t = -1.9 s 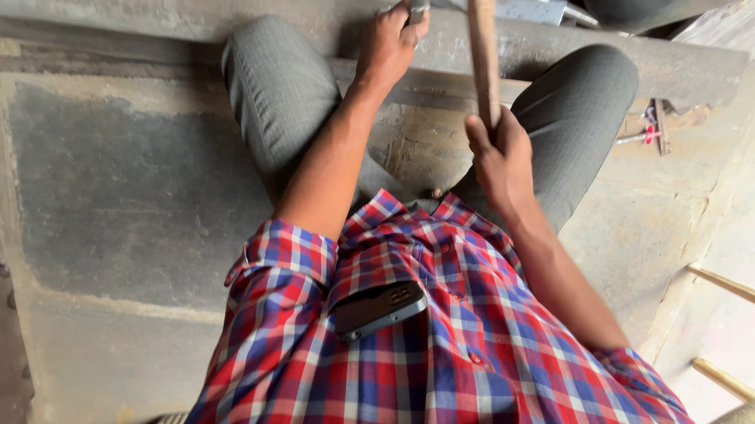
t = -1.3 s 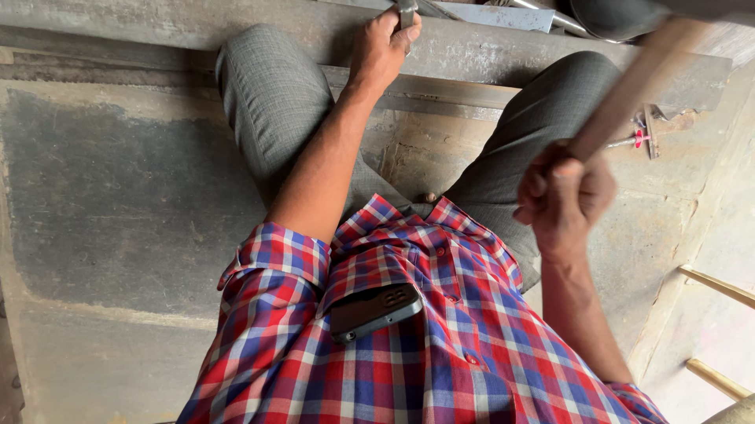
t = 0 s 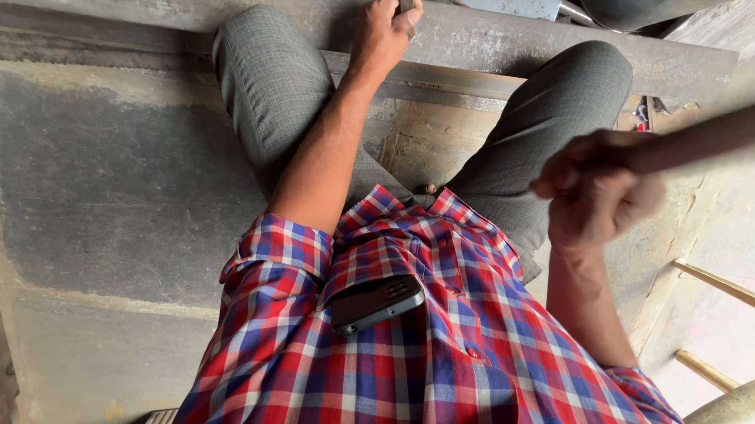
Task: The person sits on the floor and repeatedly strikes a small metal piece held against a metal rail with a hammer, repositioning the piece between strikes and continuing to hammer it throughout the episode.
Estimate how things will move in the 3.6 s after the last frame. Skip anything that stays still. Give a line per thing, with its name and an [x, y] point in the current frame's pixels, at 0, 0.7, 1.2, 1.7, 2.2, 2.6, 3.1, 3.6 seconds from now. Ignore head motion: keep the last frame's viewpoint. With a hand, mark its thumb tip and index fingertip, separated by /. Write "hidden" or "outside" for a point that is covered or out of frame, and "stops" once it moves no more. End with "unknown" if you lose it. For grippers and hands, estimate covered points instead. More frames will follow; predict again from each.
wooden-handled hammer: [696, 141] [493, 72] [643, 96] [483, 62] [539, 71] [596, 115] [461, 88] [493, 98]
short steel chisel: [407, 9] [409, 9] [410, 9] outside [411, 2] [417, 2] outside outside
left hand: [421, 10]/[415, 9] outside/[409, 1] [422, 15]/[415, 10] [418, 3]/[414, 1] [424, 13]/[420, 6] [425, 17]/[419, 8] [409, 3]/[398, 10] [400, 13]/outside
right hand: [615, 176]/[575, 154] [484, 134]/[483, 149] [565, 161]/[552, 145] [478, 121]/[478, 133] [520, 143]/[507, 149] [512, 142]/[509, 140] [468, 141]/[462, 155] [478, 146]/[483, 152]

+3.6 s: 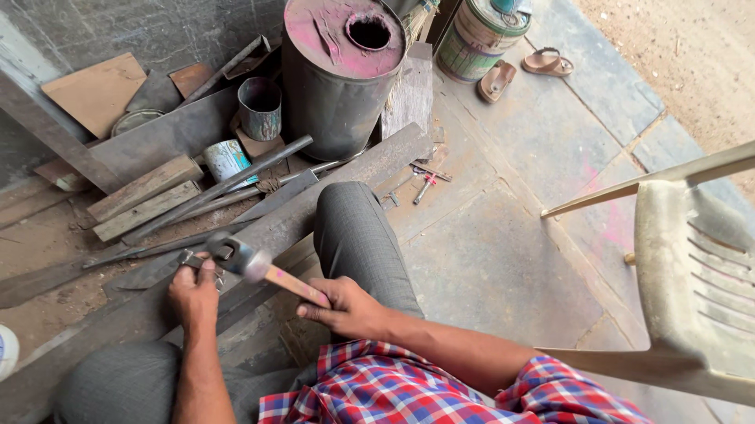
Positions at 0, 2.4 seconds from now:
wooden-handled hammer: [283, 279] [317, 232]
short steel chisel: [192, 260] [216, 269]
right hand: [299, 313]/[312, 309] [333, 284]/[332, 283]

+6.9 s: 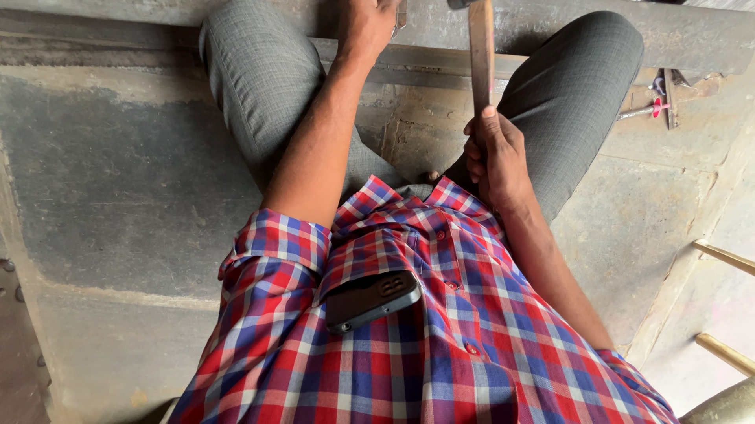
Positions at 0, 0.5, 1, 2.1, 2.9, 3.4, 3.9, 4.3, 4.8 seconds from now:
wooden-handled hammer: [483, 77] [664, 104] [482, 56] [489, 91] [503, 90] [667, 122] [488, 51] [546, 64] [688, 177]
right hand: [492, 106]/[472, 134] [578, 148]/[552, 133] [482, 103]/[477, 125] [490, 122]/[478, 147] [498, 136]/[484, 154] [579, 172]/[560, 153] [477, 105]/[477, 122] [518, 133]/[504, 143] [575, 151]/[573, 129]

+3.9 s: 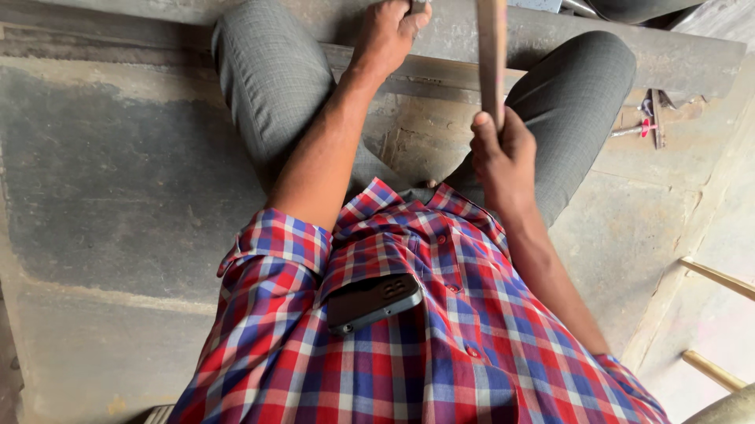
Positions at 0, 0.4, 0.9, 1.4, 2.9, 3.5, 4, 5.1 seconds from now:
wooden-handled hammer: [492, 65] [548, 79] [684, 191] [512, 75] [678, 102] [488, 59] [700, 129] [635, 80]
left hand: [425, 14]/[419, 11] [424, 6]/[421, 6] [432, 20]/[424, 16] outside/[421, 5] [425, 13]/[421, 14] [430, 12]/[425, 7] [433, 19]/[428, 13] [433, 19]/[429, 13]
right hand: [480, 116]/[478, 132] [519, 145]/[505, 154] [576, 163]/[574, 141] [498, 130]/[493, 143] [605, 175]/[571, 160] [480, 119]/[478, 134] [622, 181]/[585, 154] [576, 159]/[549, 151]

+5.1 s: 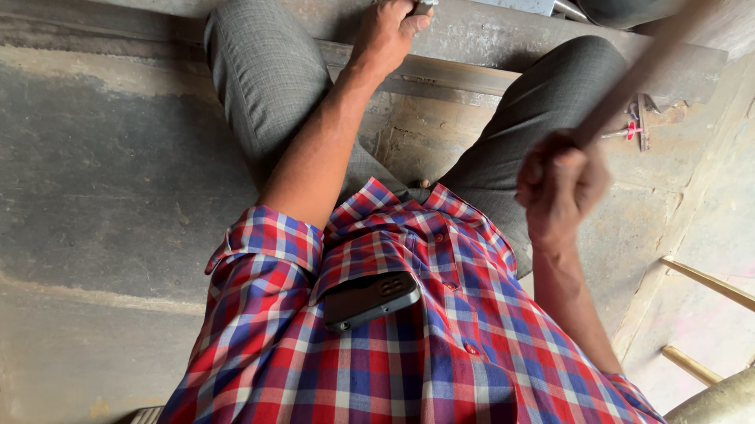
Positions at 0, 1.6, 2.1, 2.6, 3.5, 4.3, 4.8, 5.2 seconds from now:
wooden-handled hammer: [631, 82] [474, 98] [622, 74] outside [521, 79] [641, 80] [506, 75] [651, 92]
short steel chisel: [421, 9] hidden outside [440, 3] outside outside outside outside
left hand: [431, 17]/[427, 11] outside [445, 8]/[441, 4] [445, 16]/[443, 6] outside [437, 3]/outside outside [438, 5]/outside
right hand: [572, 159]/[545, 151] [477, 95]/[458, 110] [589, 116]/[559, 120] [683, 176]/[656, 145] [507, 128]/[501, 144] [556, 104]/[559, 94] [496, 130]/[492, 143] [583, 157]/[567, 139]

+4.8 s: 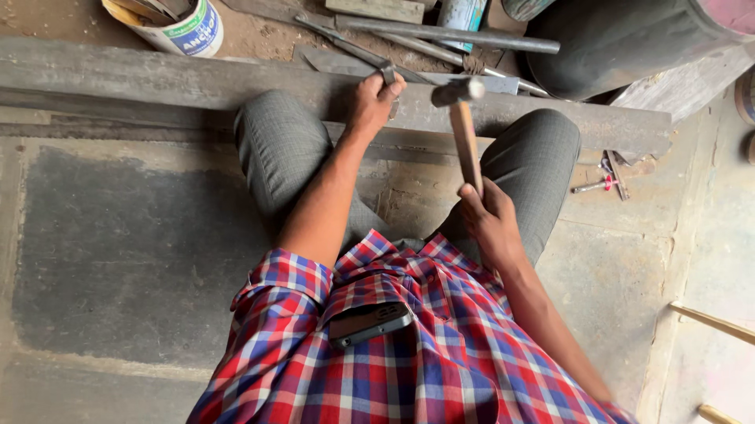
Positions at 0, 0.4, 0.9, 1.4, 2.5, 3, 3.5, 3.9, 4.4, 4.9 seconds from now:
wooden-handled hammer: [466, 144] [571, 150] [446, 132] [558, 150] [448, 159] [444, 155] [457, 122] [452, 125] [440, 127] [419, 125]
short steel chisel: [388, 77] [402, 86] [391, 78] [401, 87] [387, 88] [388, 86] [386, 80] [385, 84] [345, 76] hidden
left hand: [403, 82]/[400, 81] [409, 94]/[405, 87] [404, 85]/[403, 83] [410, 95]/[406, 88] [393, 122]/[375, 99] [389, 115]/[380, 94] [382, 106]/[375, 88] [377, 103]/[377, 94] [367, 91]/[333, 66] [372, 102]/[331, 68]
right hand: [464, 188]/[463, 199] [528, 204]/[516, 191] [445, 172]/[447, 186] [523, 200]/[505, 194] [446, 169]/[439, 184] [443, 167]/[435, 186] [445, 147]/[438, 157] [443, 147]/[436, 160] [427, 150]/[438, 166] [417, 152]/[429, 163]

